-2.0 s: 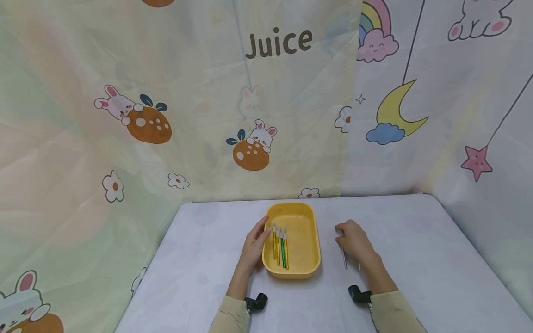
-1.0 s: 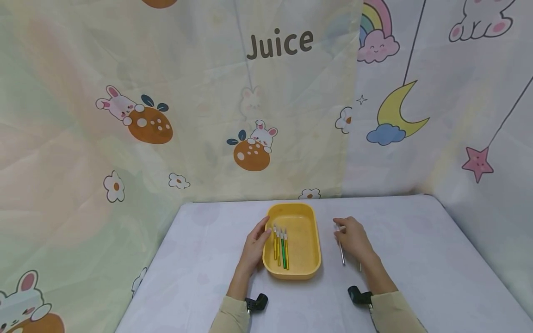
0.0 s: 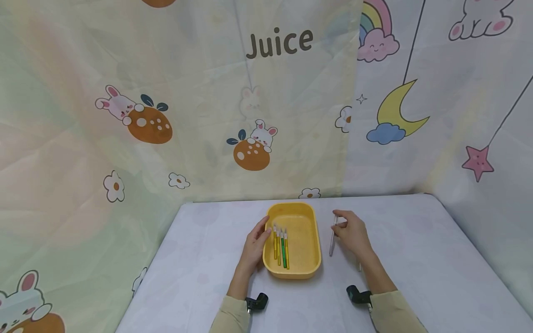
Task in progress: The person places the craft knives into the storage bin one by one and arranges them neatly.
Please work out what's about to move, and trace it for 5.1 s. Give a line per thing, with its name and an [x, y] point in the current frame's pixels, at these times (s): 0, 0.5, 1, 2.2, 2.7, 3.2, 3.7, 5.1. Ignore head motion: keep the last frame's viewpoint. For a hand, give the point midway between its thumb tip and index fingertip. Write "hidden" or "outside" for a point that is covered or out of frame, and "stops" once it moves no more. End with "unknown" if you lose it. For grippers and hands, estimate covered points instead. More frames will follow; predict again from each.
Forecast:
silver craft knife: [333, 236] [336, 235] [327, 232] [314, 229] [303, 234] [295, 237] [293, 239] [291, 248]
right hand: [336, 220] [337, 217] [327, 214] [314, 214] [302, 219] [292, 223] [290, 223] [288, 234]

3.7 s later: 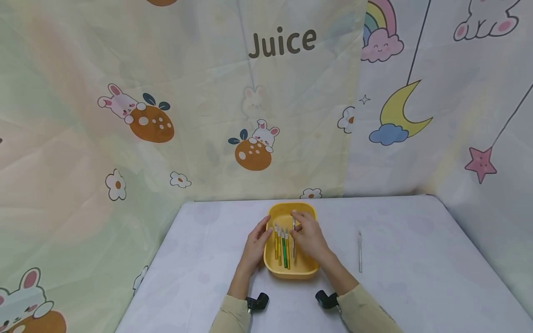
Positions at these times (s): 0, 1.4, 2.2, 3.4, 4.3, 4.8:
silver craft knife: [294, 240] [292, 248] stops
right hand: [292, 224] [289, 235] [288, 238] [289, 233] [304, 217] [320, 215]

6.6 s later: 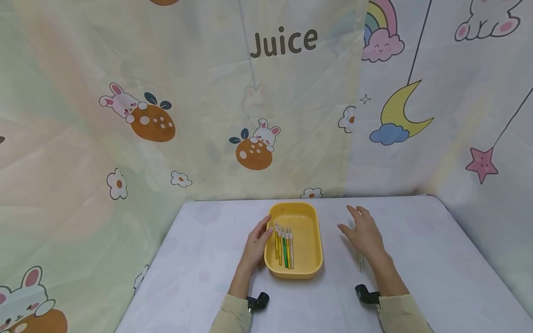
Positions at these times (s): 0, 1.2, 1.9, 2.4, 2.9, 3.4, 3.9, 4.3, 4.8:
silver craft knife: [361, 258] [361, 258] [359, 252] [359, 246] [351, 243] [339, 231] [328, 228] [319, 229] [312, 236]
right hand: [348, 217] [357, 230] [358, 238] [359, 230] [350, 224] [340, 215] [327, 214] [320, 216] [311, 222]

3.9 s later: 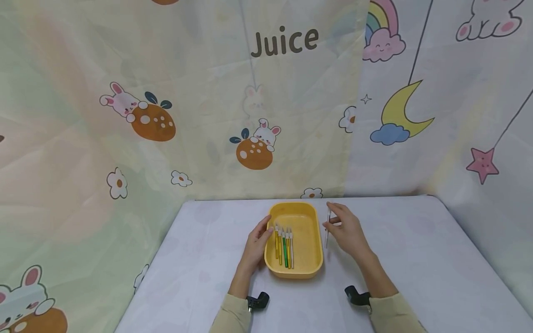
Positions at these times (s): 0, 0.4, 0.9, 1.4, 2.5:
silver craft knife: [328, 228] [320, 229] [313, 236] [308, 239] [298, 252]
right hand: [328, 214] [320, 216] [311, 222] [306, 226] [295, 239]

